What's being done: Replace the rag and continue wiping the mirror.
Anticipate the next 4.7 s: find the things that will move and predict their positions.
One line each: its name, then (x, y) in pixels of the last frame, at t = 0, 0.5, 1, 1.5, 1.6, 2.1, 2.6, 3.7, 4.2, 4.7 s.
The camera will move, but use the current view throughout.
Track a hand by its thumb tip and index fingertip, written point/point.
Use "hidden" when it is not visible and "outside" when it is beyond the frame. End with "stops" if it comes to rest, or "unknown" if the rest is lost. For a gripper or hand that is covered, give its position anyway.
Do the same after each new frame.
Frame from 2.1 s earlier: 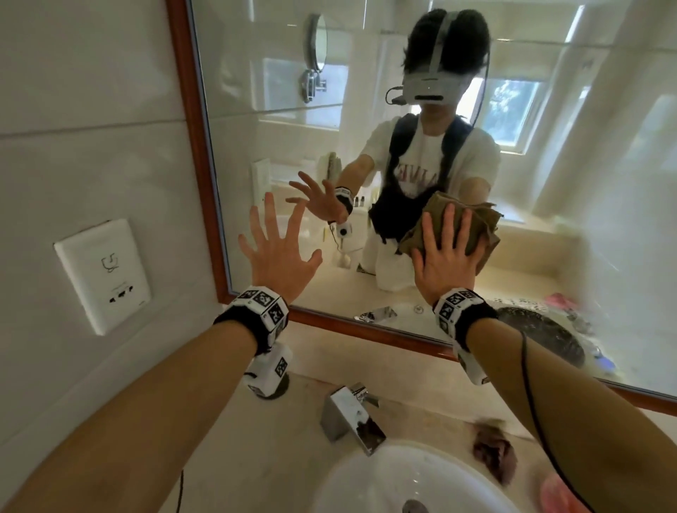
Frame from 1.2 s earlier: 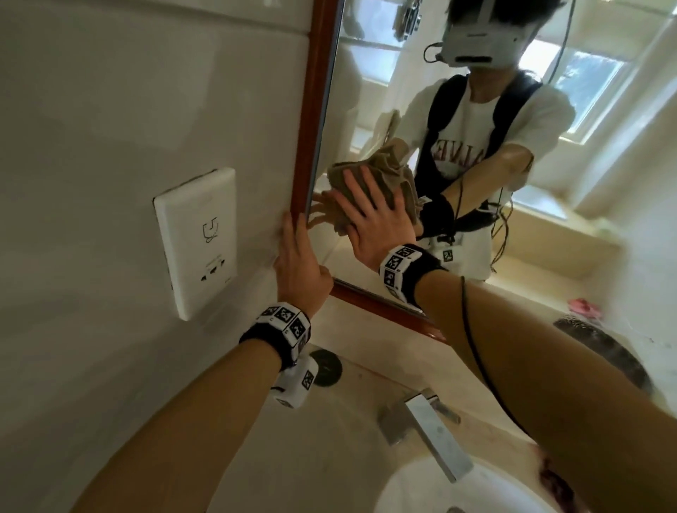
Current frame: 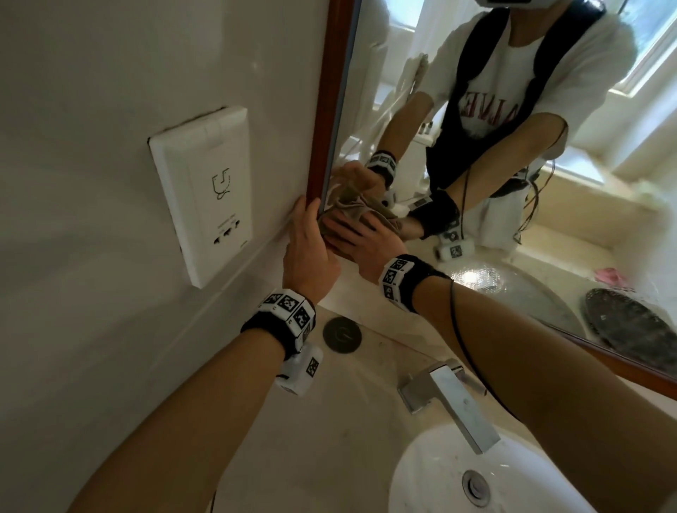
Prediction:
olive green rag: (358, 224) (408, 240) (482, 266) (415, 221) (425, 220) (520, 252) (634, 286) (468, 265) (566, 303) (618, 321)
left hand: (321, 248)/(313, 199) (353, 253)/(352, 203) (388, 268)/(390, 210) (379, 226)/(368, 183) (385, 224)/(374, 182) (448, 237)/(442, 190) (515, 268)/(525, 214) (428, 250)/(429, 206) (517, 279)/(527, 233) (534, 288)/(547, 238)
right hand: (356, 256)/(323, 231) (409, 272)/(376, 244) (475, 302)/(446, 265) (396, 255)/(380, 215) (401, 256)/(391, 213) (477, 283)/(483, 237) (582, 313)/(593, 269) (469, 299)/(436, 267) (562, 339)/(530, 306) (606, 358)/(572, 320)

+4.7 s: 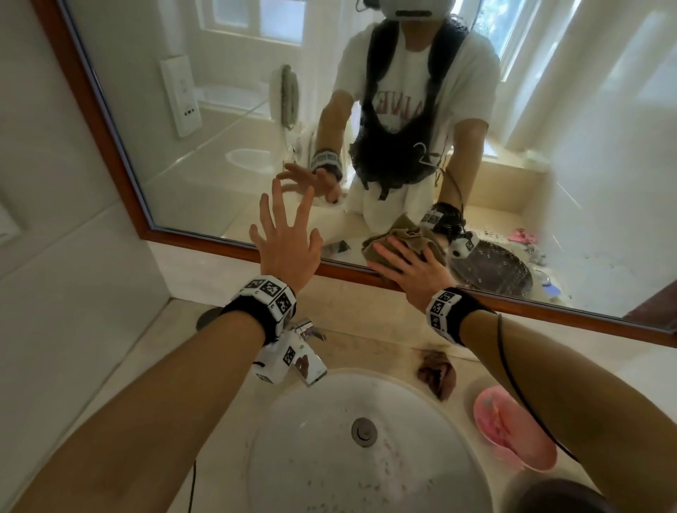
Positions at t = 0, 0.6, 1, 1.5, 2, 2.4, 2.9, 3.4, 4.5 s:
olive green rag: (403, 249) (314, 210) (374, 202) (485, 222) (536, 240) (440, 227) (422, 250) (482, 261) (497, 245)
left hand: (314, 232)/(306, 188) (270, 208)/(255, 169) (314, 213)/(302, 173) (401, 222)/(394, 179) (426, 253)/(431, 207) (384, 250)/(385, 200) (364, 257)/(364, 209) (414, 265)/(421, 211) (459, 252)/(474, 194)
right hand: (405, 281)/(370, 256) (302, 242)/(281, 210) (350, 230)/(342, 195) (451, 247)/(453, 210) (494, 259)/(505, 222) (410, 255)/(409, 216) (403, 277)/(393, 245) (457, 290)/(453, 255) (473, 276)/(469, 239)

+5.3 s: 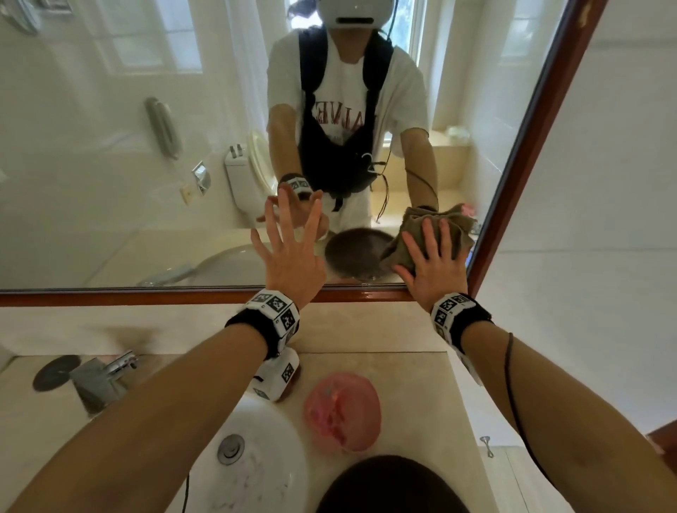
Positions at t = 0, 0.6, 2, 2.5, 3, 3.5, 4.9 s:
olive green rag: (432, 239) (400, 283) (420, 288) (439, 269) (368, 184) (285, 240) (348, 294)
left hand: (313, 256)/(314, 199) (272, 276)/(268, 221) (309, 278)/(309, 224) (329, 273)/(332, 215) (260, 256)/(242, 192) (214, 270)/(191, 210) (215, 288)/(199, 232)
right hand: (396, 264)/(407, 228) (370, 268)/(408, 270) (385, 283)/(433, 278) (410, 259)/(457, 253) (319, 194)/(354, 159) (281, 275)/(251, 243) (314, 285)/(355, 284)

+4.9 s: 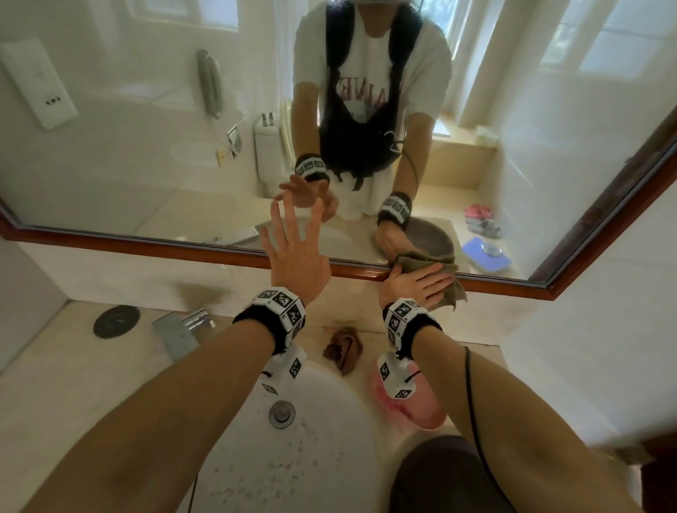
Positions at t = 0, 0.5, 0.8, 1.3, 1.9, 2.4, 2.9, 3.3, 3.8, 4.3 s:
olive green rag: (429, 280) (392, 277) (343, 276) (348, 289) (344, 356) (344, 434) (362, 470) outside outside outside
left hand: (316, 258)/(314, 200) (289, 261)/(285, 205) (277, 259)/(273, 201) (298, 270)/(297, 213) (324, 351)/(334, 307) (337, 414)/(337, 408) (368, 444)/(364, 431) outside outside outside/(466, 485)
right hand: (395, 267)/(436, 271) (347, 272)/(389, 269) (309, 291)/(333, 274) (360, 271)/(356, 260) (339, 318)/(353, 306) (351, 412)/(348, 386) (377, 467)/(381, 434) outside outside outside/(492, 496)

